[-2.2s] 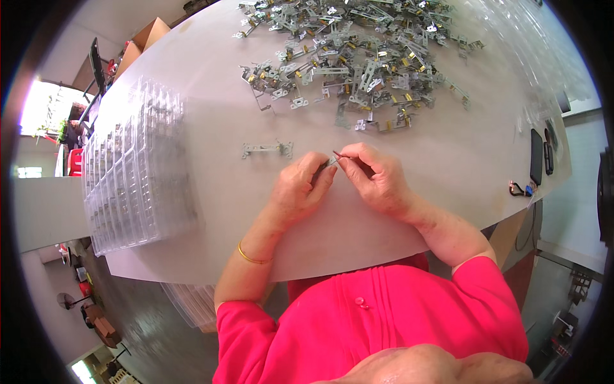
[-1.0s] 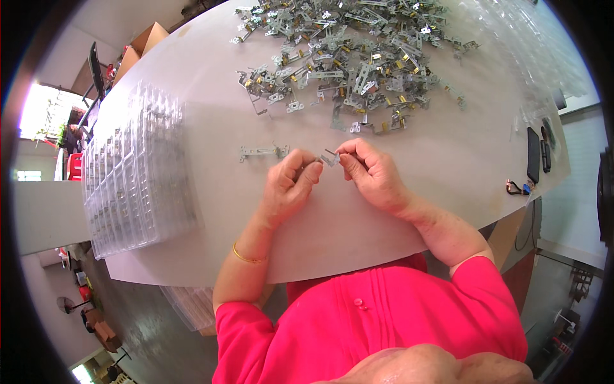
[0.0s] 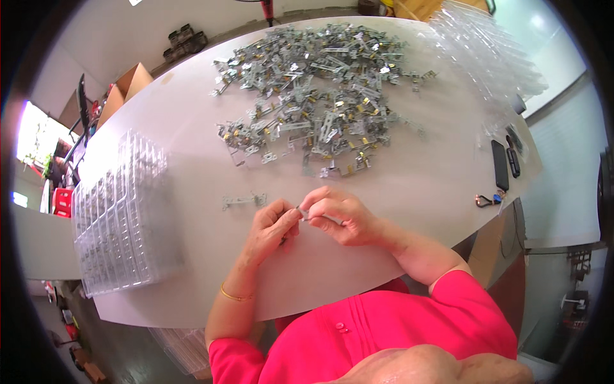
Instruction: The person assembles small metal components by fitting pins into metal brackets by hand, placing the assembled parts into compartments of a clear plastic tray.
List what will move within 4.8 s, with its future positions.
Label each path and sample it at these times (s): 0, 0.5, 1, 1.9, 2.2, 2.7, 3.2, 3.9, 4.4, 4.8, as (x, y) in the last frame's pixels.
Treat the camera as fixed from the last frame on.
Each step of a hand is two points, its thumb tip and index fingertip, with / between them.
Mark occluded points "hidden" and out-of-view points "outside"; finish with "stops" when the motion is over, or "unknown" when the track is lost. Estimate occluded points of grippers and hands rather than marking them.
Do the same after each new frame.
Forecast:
thin metal pin tool: (331, 220) (323, 178) (309, 191) (298, 193) (300, 194) (315, 184) (302, 190) (304, 197) (309, 189) (312, 184)
metal bracket with brass clips: (298, 215) (299, 198) (281, 200) (283, 198) (289, 200) (302, 206) (284, 198) (300, 213) (294, 211) (296, 207)
left hand: (295, 209)/(297, 218) (271, 197)/(291, 183) (271, 191)/(289, 201) (277, 193)/(287, 208) (291, 202)/(290, 209) (303, 210)/(300, 214) (276, 194)/(287, 211) (306, 219)/(297, 217) (307, 217)/(295, 218) (301, 216)/(295, 203)
right hand: (313, 220)/(314, 215) (326, 190)/(322, 192) (314, 199)/(311, 201) (305, 197)/(307, 201) (307, 197)/(307, 192) (316, 189)/(317, 184) (308, 195)/(307, 195) (310, 200)/(304, 199) (311, 196)/(308, 194) (314, 190)/(310, 190)

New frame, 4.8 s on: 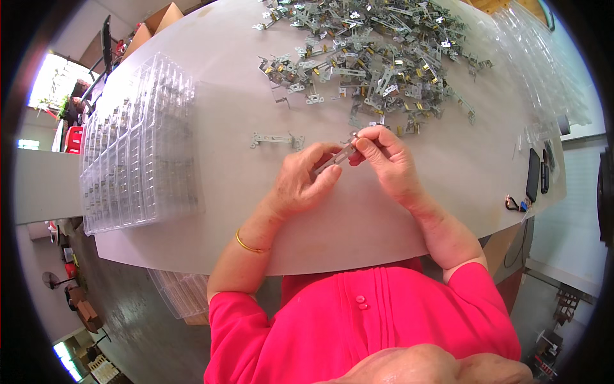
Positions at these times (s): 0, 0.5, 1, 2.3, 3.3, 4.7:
thin metal pin tool: (358, 136) (346, 143) (347, 148) (351, 140) (360, 135) (347, 145)
metal bracket with brass clips: (337, 157) (331, 144) (335, 150) (328, 145) (119, 146) hidden
metal bracket with brass clips: (277, 140) (277, 140) (277, 140) (277, 140) (277, 140) (290, 141)
left hand: (340, 168)/(336, 153) (333, 158)/(330, 141) (338, 161)/(337, 142) (330, 157)/(315, 157) (125, 161)/(125, 163) (285, 143)/(283, 134)

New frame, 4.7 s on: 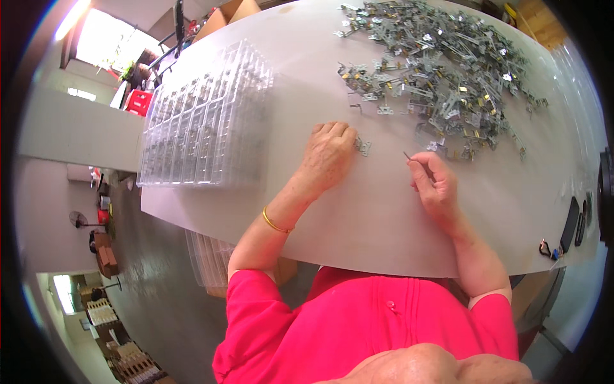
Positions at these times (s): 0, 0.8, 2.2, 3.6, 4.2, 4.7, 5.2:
metal bracket with brass clips: (357, 144) (384, 164) (392, 174) (396, 184) (382, 173) (376, 161) (381, 165)
left hand: (352, 145)/(352, 136) (387, 162)/(388, 169) (391, 173)/(390, 177) (395, 183)/(391, 187) (377, 156)/(392, 161) (370, 151)/(383, 152) (379, 158)/(383, 170)
right hand: (412, 165)/(412, 166) (408, 170)/(409, 168) (414, 166)/(417, 162) (410, 166)/(408, 168) (410, 176)/(411, 171) (412, 162)/(405, 161) (404, 173)/(402, 173)

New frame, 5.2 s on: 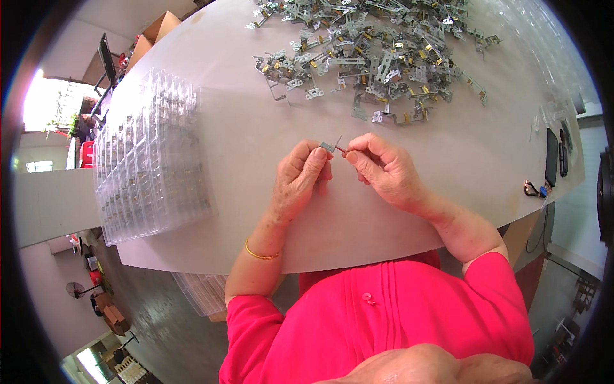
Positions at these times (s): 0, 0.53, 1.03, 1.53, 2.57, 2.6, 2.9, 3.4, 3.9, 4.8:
thin metal pin tool: (342, 150) (348, 157) (353, 135) (344, 146) (346, 149) (348, 147) (354, 134) (344, 148) (339, 162) (351, 135)
metal bracket with brass clips: (325, 154) (329, 157) (321, 149) (325, 154) (332, 166) (334, 164) (343, 160) (334, 144) (336, 153) (335, 159)
left hand: (320, 148)/(328, 159) (334, 161)/(328, 160) (315, 146)/(325, 160) (320, 151)/(326, 162) (336, 167)/(332, 158) (336, 167)/(333, 156) (331, 170)/(341, 160) (333, 166)/(329, 136) (336, 167)/(330, 137) (336, 168)/(329, 154)
right hand: (350, 157)/(349, 158) (349, 164)/(345, 151) (360, 145)/(358, 146) (351, 153)/(351, 153) (352, 154)/(348, 154) (353, 153)/(348, 154) (360, 142)/(356, 138) (355, 156)/(354, 150) (349, 167)/(349, 162) (360, 140)/(354, 140)

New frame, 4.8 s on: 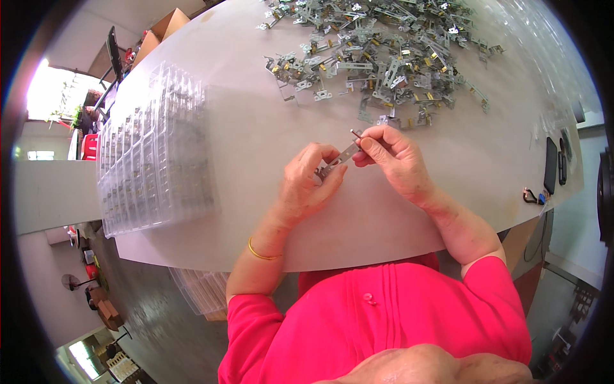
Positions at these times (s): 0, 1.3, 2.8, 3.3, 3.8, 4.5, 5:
thin metal pin tool: (357, 135) (359, 139) (350, 144) (344, 145) (353, 133) (353, 137) (352, 140)
metal bracket with brass clips: (341, 158) (163, 106) hidden hidden hidden hidden hidden
metal bracket with brass clips: (282, 91) (282, 91) (282, 91) (282, 89) (316, 128) (324, 141) (325, 142)
left hand: (341, 168)/(335, 153) (158, 131)/(156, 126) (267, 77)/(252, 75) (282, 78)/(280, 89) (316, 118)/(318, 126) (326, 140)/(322, 142) (326, 143)/(323, 148)
right hand: (365, 141)/(359, 141) (364, 142)/(363, 144) (358, 148)/(357, 151) (352, 151)/(352, 153) (362, 142)/(359, 143) (362, 146)/(361, 147) (360, 148)/(360, 147)

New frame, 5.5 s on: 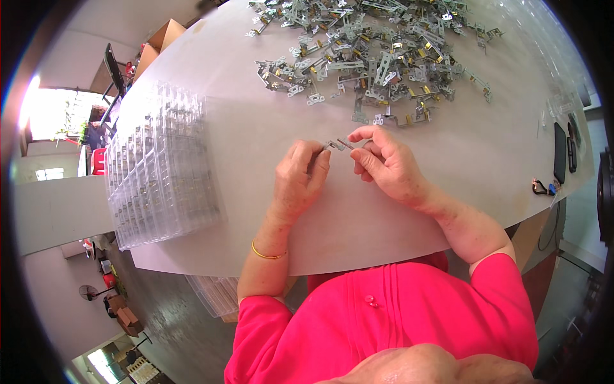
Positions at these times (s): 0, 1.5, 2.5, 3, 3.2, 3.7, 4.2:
thin metal pin tool: (345, 145) (347, 142) (354, 155) (357, 133) (351, 142) (344, 154) (351, 158)
metal bracket with brass clips: (326, 150) (337, 153) (332, 170) (328, 148) (330, 160) stops
left hand: (324, 151)/(321, 151) (333, 157)/(330, 156) (329, 159)/(338, 163) (316, 150)/(329, 136) (320, 153)/(335, 148) (332, 158)/(341, 158) (344, 166)/(342, 157)
right hand: (355, 152)/(352, 141) (360, 145)/(354, 145) (359, 162)/(359, 159) (365, 137)/(359, 139) (358, 148)/(355, 150) (354, 159)/(356, 156) (352, 165)/(349, 154)

